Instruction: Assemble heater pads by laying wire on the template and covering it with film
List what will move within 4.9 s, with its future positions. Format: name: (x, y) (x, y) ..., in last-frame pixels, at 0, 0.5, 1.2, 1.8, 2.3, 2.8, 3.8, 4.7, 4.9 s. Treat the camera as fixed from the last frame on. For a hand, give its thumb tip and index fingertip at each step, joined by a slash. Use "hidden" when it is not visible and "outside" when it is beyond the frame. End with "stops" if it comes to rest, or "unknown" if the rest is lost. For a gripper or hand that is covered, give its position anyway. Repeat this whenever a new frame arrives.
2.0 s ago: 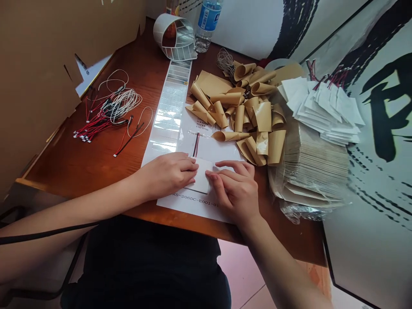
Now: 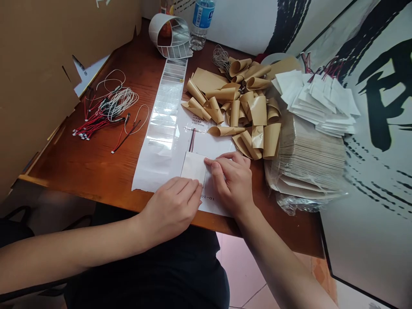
left hand: (198, 197)/(201, 184) (200, 174)/(200, 165) (189, 164)/(192, 159) (179, 172)/(186, 169) (178, 186)/(185, 180) (196, 191)/(200, 185) (200, 166)/(202, 160) (196, 123)/(200, 110) (199, 129)/(203, 119)
right hand: (213, 162)/(204, 169) (214, 162)/(205, 170) (213, 161)/(207, 173) (213, 161)/(210, 176) (213, 161)/(209, 175) (214, 161)/(210, 176) (219, 158)/(211, 159) (214, 160)/(206, 158) (213, 159)/(206, 159)

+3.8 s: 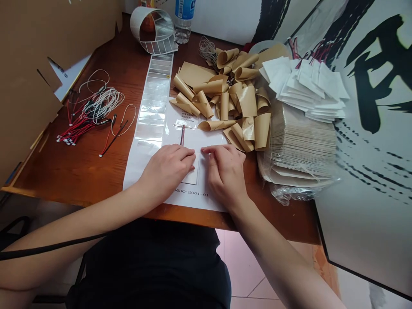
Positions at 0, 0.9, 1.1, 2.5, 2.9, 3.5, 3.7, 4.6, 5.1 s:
white heater pad with red and black leads: (187, 167) (187, 167) (187, 167) (185, 167) (187, 166) (195, 166) (196, 171) (199, 153) (202, 151)
left hand: (192, 164)/(194, 158) (184, 120)/(188, 107) (187, 126)/(191, 116) (189, 151)/(194, 146) (188, 153)/(196, 149) (188, 164)/(192, 167) (190, 175)/(198, 172) (205, 148)/(189, 150) (207, 160)/(196, 154)
right hand: (210, 155)/(202, 156) (205, 157)/(197, 155) (204, 156)/(197, 157) (192, 159)/(193, 151) (183, 167)/(190, 154) (185, 166)/(191, 153) (188, 169)/(193, 149) (192, 167)/(192, 155) (200, 160)/(198, 160)

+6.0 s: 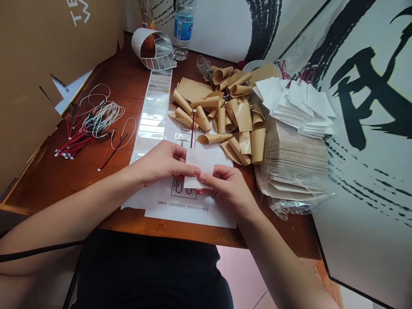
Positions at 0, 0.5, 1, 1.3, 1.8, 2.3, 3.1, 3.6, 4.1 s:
white heater pad with red and black leads: (199, 168) (194, 172) (194, 164) (202, 151) hidden hidden (319, 98) stops
white film sheet with brown paper backing: (194, 90) (194, 90) (194, 90) (194, 90) (194, 90) (194, 90) (194, 90) (184, 89) (184, 89)
left hand: (201, 173)/(195, 171) (200, 161)/(191, 166) (199, 145)/(181, 165) (200, 140)/(183, 158) (188, 140)/(185, 147) (157, 121)/(164, 121) (162, 136)/(164, 127) stops
right hand: (198, 177)/(203, 182) (192, 182)/(199, 190) (198, 173)/(202, 184) (212, 162)/(214, 167) unknown

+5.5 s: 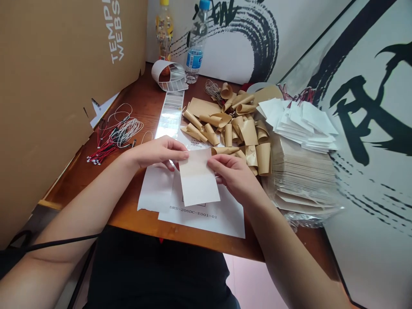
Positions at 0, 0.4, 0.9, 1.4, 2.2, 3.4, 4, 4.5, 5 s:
white film sheet with brown paper backing: (198, 176) (212, 179) (222, 165) (212, 197) (211, 190) (206, 191) stops
left hand: (195, 161)/(190, 164) (199, 167)/(195, 165) (201, 159)/(202, 159) (194, 177)/(206, 176) (194, 156)/(190, 161) (190, 184)/(193, 168) stops
right hand: (205, 160)/(205, 166) (213, 160)/(213, 167) (258, 155)/(231, 168) (219, 184)/(220, 184) (216, 186)/(216, 185) (209, 187)/(212, 189) stops

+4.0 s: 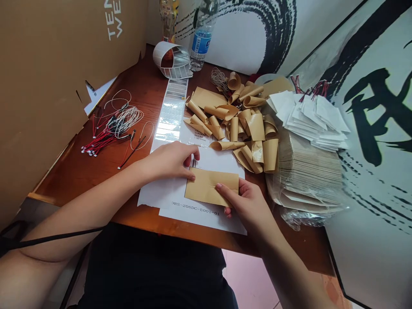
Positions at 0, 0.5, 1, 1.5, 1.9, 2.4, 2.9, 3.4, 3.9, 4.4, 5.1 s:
left hand: (192, 179)/(194, 164) (193, 181)/(195, 162) (193, 181)/(195, 163) (192, 181)/(196, 164) (199, 191)/(202, 194) (209, 199)/(210, 206) unknown
right hand: (213, 182)/(215, 184) (217, 182)/(218, 184) (214, 182)/(215, 184) (213, 182)/(215, 184) (213, 185)/(220, 186) (225, 181)/(229, 178) (215, 204)/(210, 187) (211, 192)/(211, 191) (197, 173)/(198, 174) (197, 172)/(197, 171) (197, 171)/(196, 171)

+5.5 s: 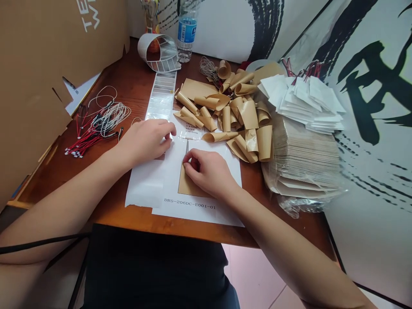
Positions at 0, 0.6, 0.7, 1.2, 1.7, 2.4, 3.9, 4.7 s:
left hand: (167, 139)/(172, 137) (163, 126)/(164, 126) (164, 128)/(165, 127) (167, 134)/(169, 130) (168, 134)/(170, 129) (174, 143)/(175, 138) (186, 165)/(184, 164) (185, 159)/(184, 159)
right hand: (188, 165)/(186, 166) (189, 165)/(185, 166) (189, 165)/(185, 166) (189, 165)/(186, 166) (189, 163)/(186, 164) (189, 162)/(188, 160) (188, 192)/(187, 197) (181, 191)/(188, 189)

